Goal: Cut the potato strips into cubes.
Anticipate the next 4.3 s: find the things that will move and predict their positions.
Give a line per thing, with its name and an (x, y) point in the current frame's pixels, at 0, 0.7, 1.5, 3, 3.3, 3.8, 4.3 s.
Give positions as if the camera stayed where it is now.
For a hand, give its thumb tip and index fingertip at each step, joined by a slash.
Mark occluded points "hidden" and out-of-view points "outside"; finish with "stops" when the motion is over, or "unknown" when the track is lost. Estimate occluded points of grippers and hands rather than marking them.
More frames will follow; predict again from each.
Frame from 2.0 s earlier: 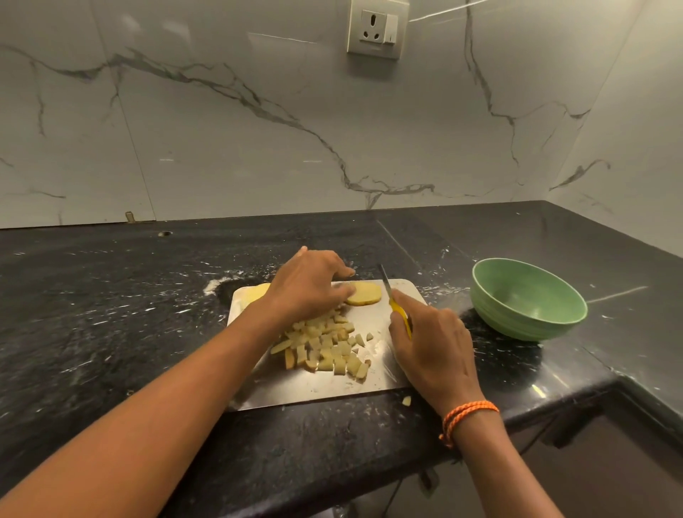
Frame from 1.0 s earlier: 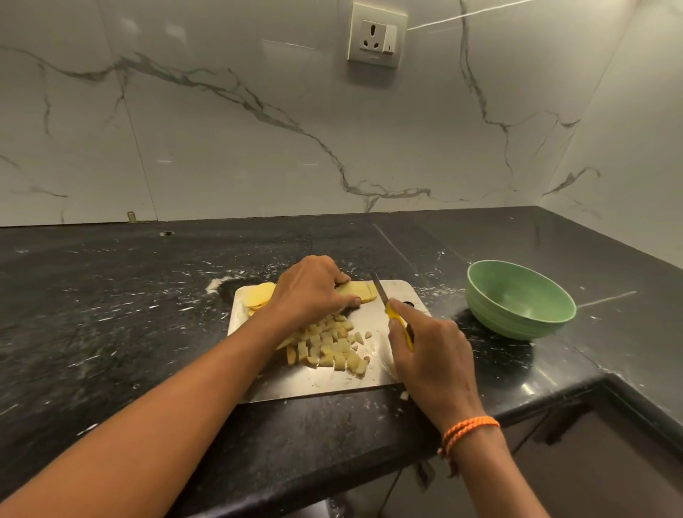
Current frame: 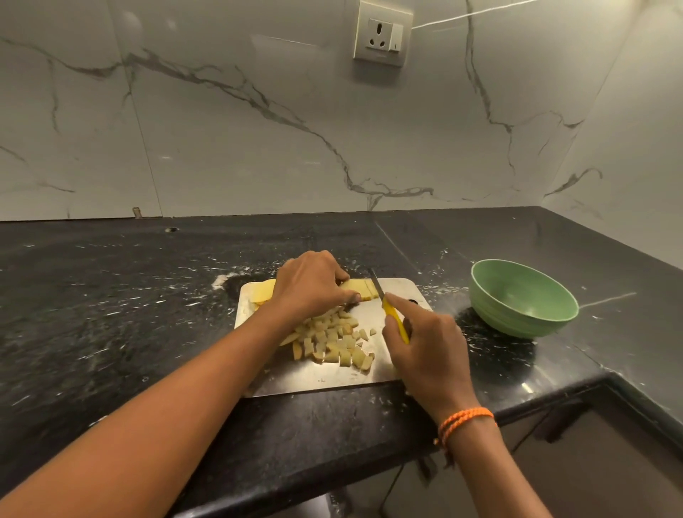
yellow-handled knife: (386, 303) (390, 335) (370, 306) (385, 336) (371, 302) (364, 309) (385, 338)
left hand: (363, 289)/(344, 267) (363, 286)/(343, 273) (363, 288)/(345, 272) (356, 289)/(341, 278) (348, 283)/(337, 273) (354, 289)/(339, 282) (355, 288)/(338, 277)
right hand: (387, 317)/(384, 288) (390, 345)/(385, 320) (368, 310)/(364, 296) (387, 349)/(380, 319) (372, 312)/(368, 282) (364, 313)/(356, 293) (387, 352)/(379, 318)

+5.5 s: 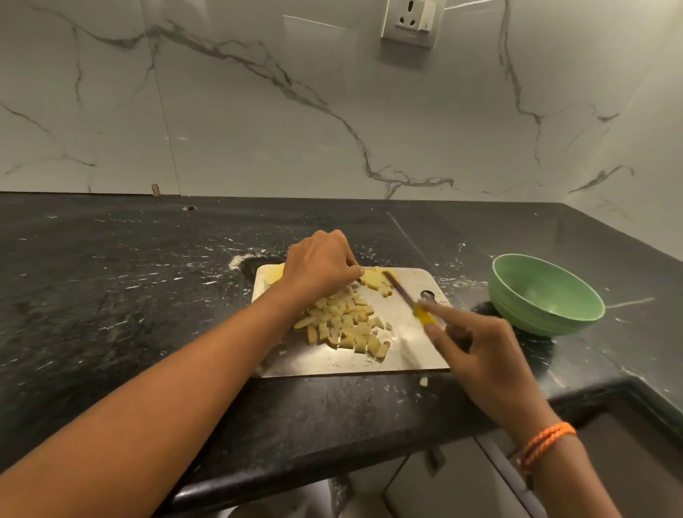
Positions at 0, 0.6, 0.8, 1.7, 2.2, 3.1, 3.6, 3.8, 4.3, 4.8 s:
yellow-handled knife: (416, 308) (403, 302) (413, 302) (384, 301) (418, 290) (409, 306) (405, 290) (397, 299) (418, 323) (392, 302)
potato slice: (274, 274) (274, 274) (274, 274) (277, 271) (380, 259) (382, 283) stops
left hand: (361, 265)/(352, 263) (352, 261)/(358, 263) (353, 257)/(357, 266) (289, 273)/(303, 264) (398, 269)/(396, 245) (387, 287)/(365, 267) (384, 284)/(363, 268) stops
right hand: (428, 327)/(422, 296) (418, 317)/(405, 289) (420, 315)/(414, 289) (395, 316)/(388, 287) (423, 301)/(420, 281) (409, 319)/(405, 288) (404, 301)/(402, 272) (397, 305)/(393, 286) (420, 343)/(418, 310) (392, 310)/(386, 288)

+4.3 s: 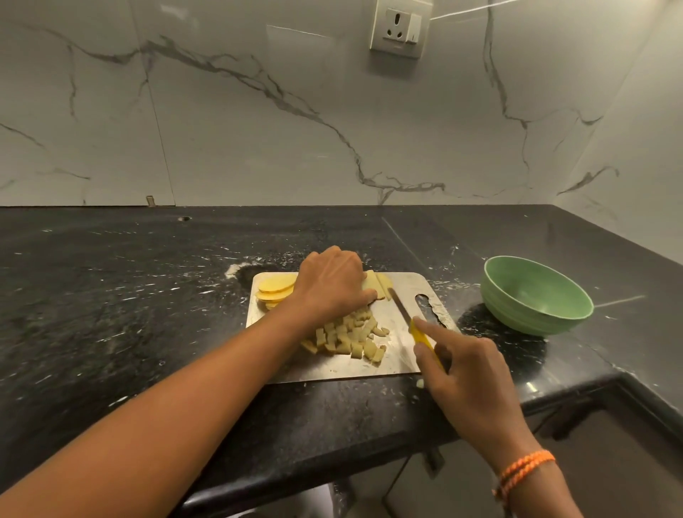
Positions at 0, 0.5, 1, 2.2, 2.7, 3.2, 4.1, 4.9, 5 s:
yellow-handled knife: (413, 326) (387, 306) (410, 305) (403, 302) (418, 297) (416, 299) (406, 305) (399, 301) (401, 306)
left hand: (376, 286)/(354, 272) (377, 286)/(355, 272) (373, 283)/(356, 270) (363, 275)/(358, 276) (376, 284)/(392, 265) (361, 265)/(359, 253) (384, 282)/(368, 267) (380, 283)/(364, 270) (380, 282)/(364, 271)
right hand: (415, 346)/(412, 313) (387, 314)/(381, 293) (413, 325)/(413, 290) (402, 310)/(399, 286) (419, 303)/(418, 284) (417, 304)/(417, 290) (407, 310)/(405, 294) (399, 306)/(395, 288) (402, 312)/(398, 294)

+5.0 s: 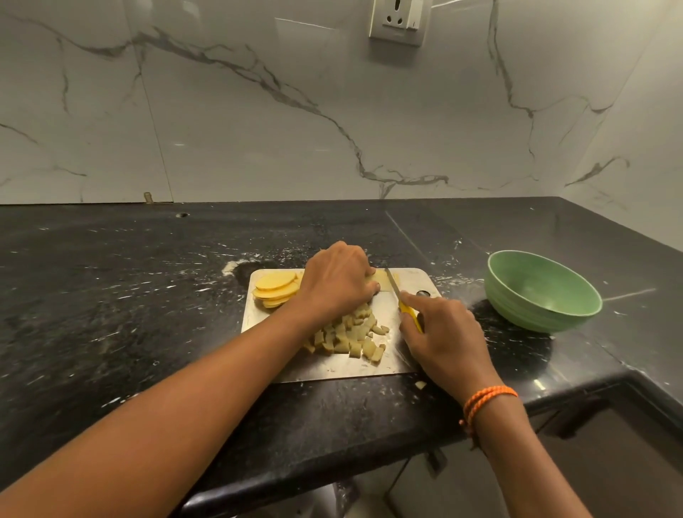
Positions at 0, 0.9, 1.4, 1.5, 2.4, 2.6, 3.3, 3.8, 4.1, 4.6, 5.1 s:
yellow-handled knife: (401, 303) (395, 302) (403, 299) (394, 292) (391, 289) (379, 295) (390, 289) (375, 296) (394, 323) (415, 291) (413, 292)
potato slice: (383, 279) (382, 279) (376, 277) (377, 277) (375, 277) (381, 277) (370, 276) (377, 276) (378, 277) (373, 278) (367, 294)
left hand: (381, 278)/(364, 267) (376, 271)/(359, 267) (375, 274)/(359, 257) (374, 273)/(361, 258) (371, 273)/(359, 259) (370, 271)/(357, 268) (350, 261)/(351, 259) (358, 265)/(351, 259) (360, 265)/(354, 260) (348, 259)/(357, 253) (389, 278)/(366, 273)
right hand: (403, 310)/(398, 290) (394, 307)/(389, 287) (406, 311)/(404, 281) (395, 301)/(391, 275) (393, 297)/(388, 273) (377, 298)/(374, 287) (393, 304)/(391, 275) (376, 302)/(368, 278) (398, 339)/(393, 304) (427, 300)/(419, 282) (430, 298)/(421, 284)

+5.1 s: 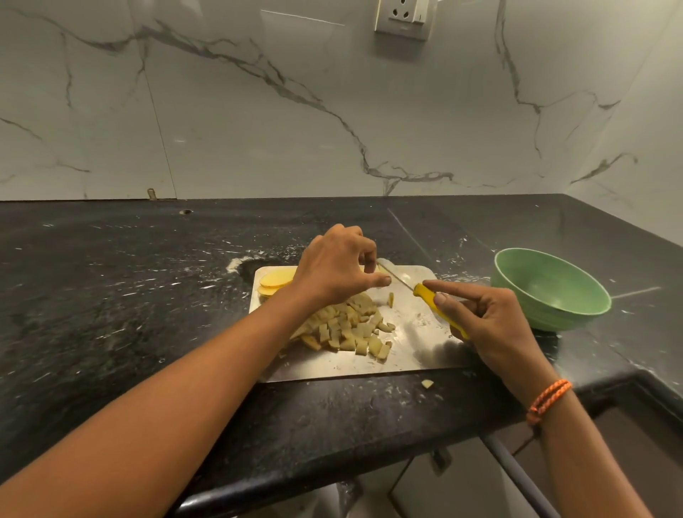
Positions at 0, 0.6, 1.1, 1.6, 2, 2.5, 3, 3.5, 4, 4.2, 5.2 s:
yellow-handled knife: (419, 290) (403, 290) (398, 303) (432, 296) (379, 303) (396, 300) (399, 299) (423, 289) (418, 297) (416, 290) (424, 304)
potato slice: (276, 278) (276, 278) (276, 278) (276, 278) (276, 278) (276, 278) (264, 276) (389, 275) (392, 282) (391, 280) (384, 278)
left hand: (395, 276)/(372, 271) (346, 263)/(370, 252) (337, 258)/(360, 258) (336, 254)/(357, 264) (330, 255)/(352, 264) (307, 254)/(315, 251) (281, 276)/(294, 263) (408, 255)/(394, 240) (394, 290)/(387, 264) (395, 286)/(381, 262) (390, 280)/(374, 257)
right hand: (437, 296)/(428, 282) (416, 303)/(404, 280) (405, 318)/(400, 294) (437, 306)/(433, 286) (386, 312)/(378, 293) (408, 311)/(402, 288) (411, 307)/(405, 287) (435, 295)/(430, 279) (417, 306)/(419, 294) (418, 298)/(419, 286) (424, 319)/(424, 289)

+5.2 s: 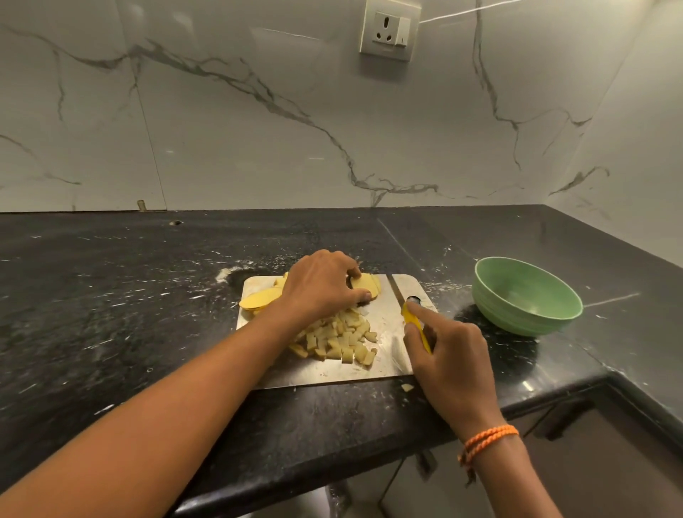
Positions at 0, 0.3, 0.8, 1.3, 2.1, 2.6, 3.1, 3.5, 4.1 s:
yellow-handled knife: (407, 311) (385, 296) (398, 323) (377, 302) (371, 298) (393, 328) (367, 299) (371, 308) (404, 298)
left hand: (375, 288)/(360, 266) (377, 290)/(360, 266) (374, 286)/(358, 263) (374, 287)/(356, 263) (367, 286)/(349, 271) (367, 286)/(350, 268) (353, 275)/(347, 268) (355, 274)/(346, 266) (360, 270)/(359, 267)
right hand: (407, 326)/(407, 297) (385, 301)/(379, 282) (399, 336)/(395, 307) (377, 307)/(371, 293) (369, 301)/(360, 285) (393, 339)/(388, 310) (367, 303)/(362, 286) (371, 315)/(365, 293) (407, 309)/(404, 284)

